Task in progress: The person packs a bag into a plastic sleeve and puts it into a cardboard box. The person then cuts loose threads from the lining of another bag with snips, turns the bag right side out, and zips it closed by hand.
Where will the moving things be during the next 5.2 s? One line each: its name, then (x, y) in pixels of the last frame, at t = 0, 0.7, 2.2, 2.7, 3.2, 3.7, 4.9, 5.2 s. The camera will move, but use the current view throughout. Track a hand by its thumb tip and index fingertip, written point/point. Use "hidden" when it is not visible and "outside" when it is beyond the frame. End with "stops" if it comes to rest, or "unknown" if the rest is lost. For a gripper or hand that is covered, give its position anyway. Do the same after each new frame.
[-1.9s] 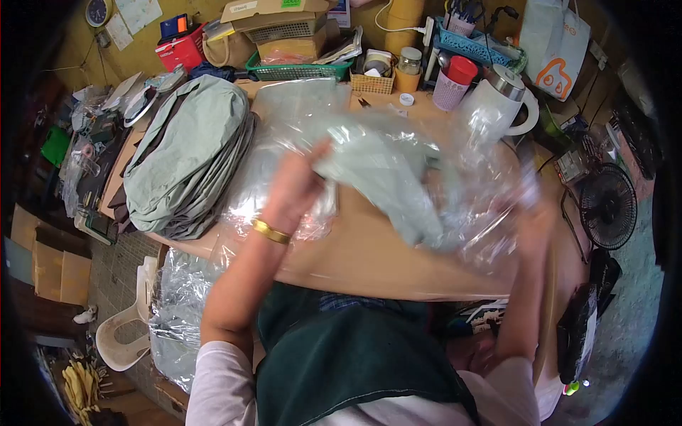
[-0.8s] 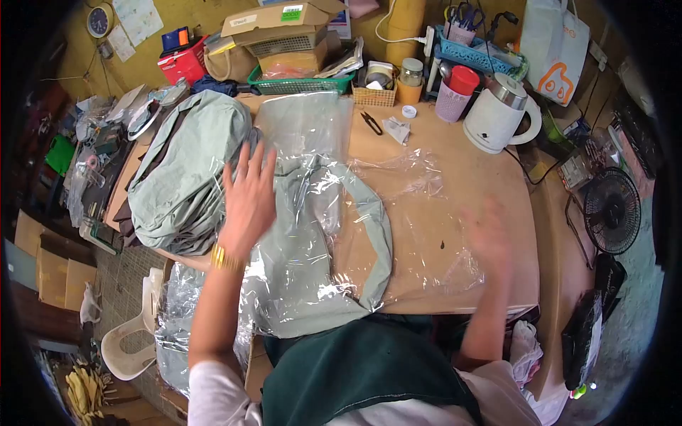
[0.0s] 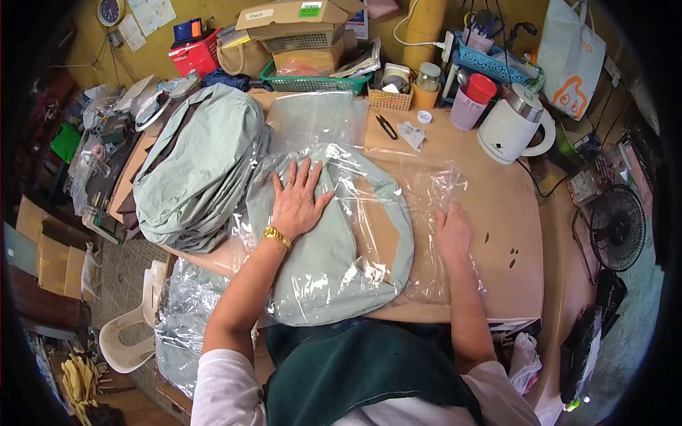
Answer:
pale green shoulder bag: (314, 240) (330, 218) (305, 224) (317, 225) (324, 227) (335, 247) (345, 261) (345, 276)
clear plastic sleeve: (357, 234) (364, 149) (371, 217) (380, 222) (377, 225) (384, 247) (395, 250) (393, 256)
left hand: (328, 194)/(317, 164) outside/(106, 416) (294, 155)/(283, 162) (292, 164)/(281, 157) (322, 172)/(302, 145) (344, 264)/(330, 217) (261, 153)/(254, 137) (236, 129)/(241, 136)
right hand: (433, 213)/(448, 207) outside (490, 210)/(488, 214) (491, 216)/(499, 219) (488, 217)/(495, 218) (483, 208)/(485, 211) (531, 219)/(532, 221) (507, 189)/(509, 188)

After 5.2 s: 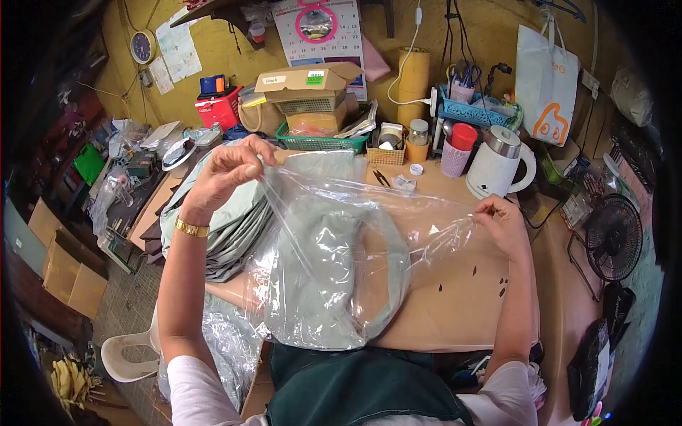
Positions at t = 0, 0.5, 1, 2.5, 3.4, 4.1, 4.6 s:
pale green shoulder bag: (323, 272) (324, 271) (317, 272) (306, 269) (297, 259) (307, 263) (302, 263)
clear plastic sleeve: (352, 253) (358, 253) (349, 262) (335, 270) (334, 265) (326, 265) (322, 266)
left hand: (258, 173)/(260, 179) (275, 184)/(256, 178) (297, 179)/(288, 160) (372, 250)/(373, 248) (354, 266)/(348, 265) (376, 268)/(372, 253) (377, 268)/(368, 236)
right hand: (475, 218)/(478, 217) (496, 203)/(495, 209) (484, 200)/(479, 199) (385, 221)/(365, 220) (388, 243)/(390, 230) (383, 246)/(381, 239) (380, 257)/(382, 250)

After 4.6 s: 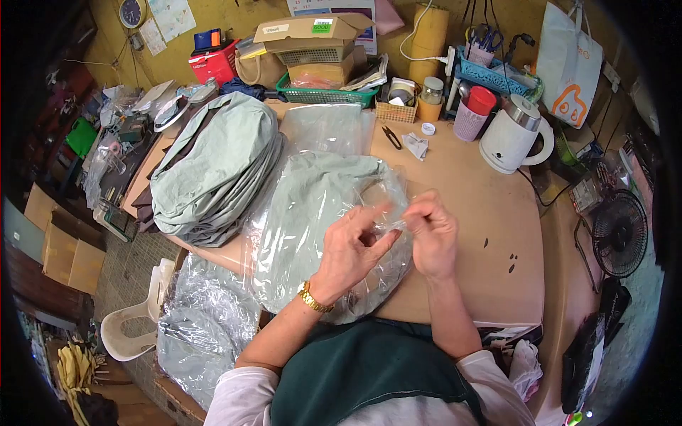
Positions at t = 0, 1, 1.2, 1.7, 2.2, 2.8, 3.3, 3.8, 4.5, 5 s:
pale green shoulder bag: (307, 229) (311, 228) (308, 227) (311, 227) (313, 226) (339, 159) (424, 227) (417, 222) (410, 222) (411, 224)
clear plastic sleeve: (330, 232) (335, 232) (332, 231) (334, 231) (340, 230) (330, 131) (368, 228) (365, 228) (355, 227) (351, 226)
left hand: (392, 236)/(385, 199) (400, 256)/(400, 247) (396, 255)/(395, 245) (394, 252)/(399, 240) (384, 245)/(379, 238) (221, 29)/(234, 15) (291, 203)/(293, 204) (318, 215)/(324, 222) (276, 200)/(280, 208) (233, 201)/(239, 210)
right hand: (398, 224)/(401, 216) (401, 234)/(405, 231) (399, 246)/(398, 241) (406, 243)/(404, 247) (426, 225)/(428, 214) (436, 220)/(416, 202) (429, 191)/(437, 180) (406, 180)/(414, 183) (409, 179)/(417, 184) (412, 177)/(418, 183)

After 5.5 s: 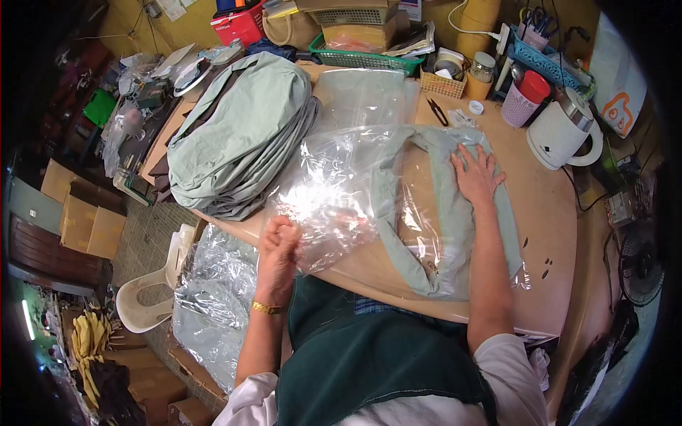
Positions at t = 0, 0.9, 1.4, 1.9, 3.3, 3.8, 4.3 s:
pale green shoulder bag: (460, 213) (460, 221) (465, 228) (449, 227) (453, 223) stops
clear plastic sleeve: (394, 208) (404, 216) (399, 217) (394, 212) (389, 223) (390, 223) (387, 216)
left hand: (295, 229)/(289, 225) (285, 175)/(286, 183) (303, 203)/(282, 184) (314, 175)/(306, 170) (275, 174)/(273, 171) (292, 237)/(290, 246) (278, 184)/(275, 188)
right hand: (454, 158)/(464, 148) (454, 181)/(462, 156) (469, 159)/(466, 146) (439, 167)/(448, 143) stops

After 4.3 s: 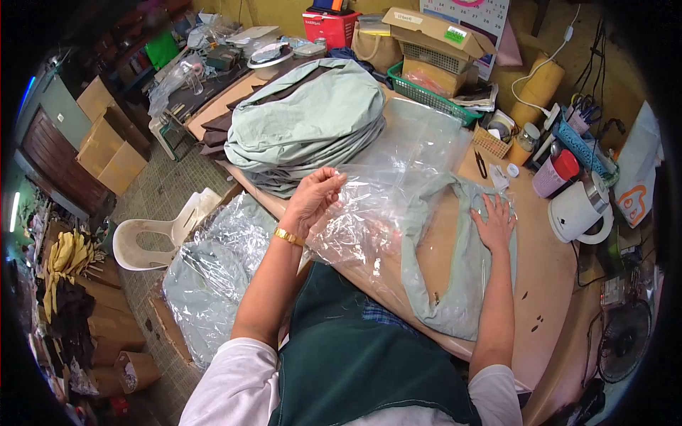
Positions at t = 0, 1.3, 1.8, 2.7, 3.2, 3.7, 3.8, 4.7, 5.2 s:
pale green shoulder bag: (472, 261) (471, 258) (471, 257) (429, 285) (151, 243) (190, 304) (198, 307) (203, 296) (226, 276)
clear plastic sleeve: (413, 240) (413, 241) (411, 240) (404, 256) (157, 198) (209, 277) (218, 281) (227, 274) (247, 260)
left hand: (344, 175)/(338, 178) (320, 176)/(328, 166) (291, 158)/(291, 157) (348, 195)/(360, 199) (209, 276)/(224, 259) (180, 330)/(184, 331) (186, 328)/(194, 331) (228, 266)/(210, 256) (262, 164)/(254, 144)

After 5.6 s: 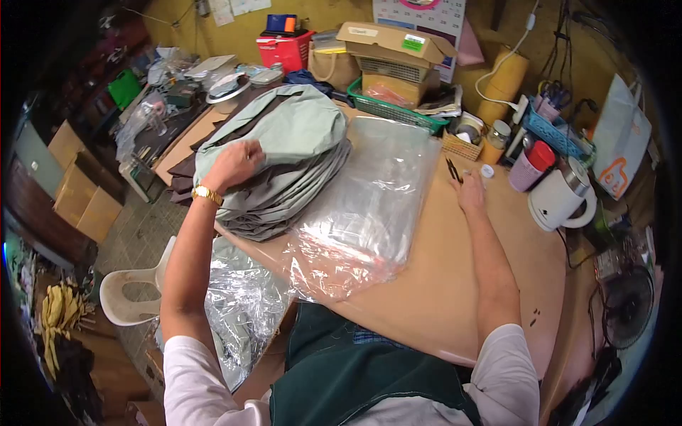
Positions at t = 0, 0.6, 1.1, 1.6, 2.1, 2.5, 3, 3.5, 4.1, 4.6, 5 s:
pale green bag with brown lining: (277, 133) (403, 260) (422, 273) (427, 280) (429, 274) (427, 277) (425, 273) (425, 274) (425, 275) (431, 275) (425, 279)
black thread snips: (453, 170) (544, 201) (462, 248) (469, 242) (459, 247) (422, 218) (439, 241) (437, 241) (419, 258) (423, 249) (455, 265)
left hand: (258, 154)/(254, 154) (350, 235)/(352, 209) (394, 325)/(410, 287) (410, 321)/(418, 293) (357, 288)/(348, 252) (420, 274)/(418, 254) (394, 245)/(391, 250) (408, 261)/(410, 252) (401, 258)/(398, 256) (360, 233)/(356, 236) (347, 226)/(337, 201)
right hand: (456, 178)/(464, 171) (522, 211)/(524, 199) (452, 255)/(460, 255) (451, 246)/(440, 259) (455, 245)/(456, 245) (420, 220)/(425, 216) (432, 240)/(439, 229) (431, 239)/(437, 230) (420, 263)/(426, 252) (419, 256)/(429, 245) (456, 264)/(459, 256)

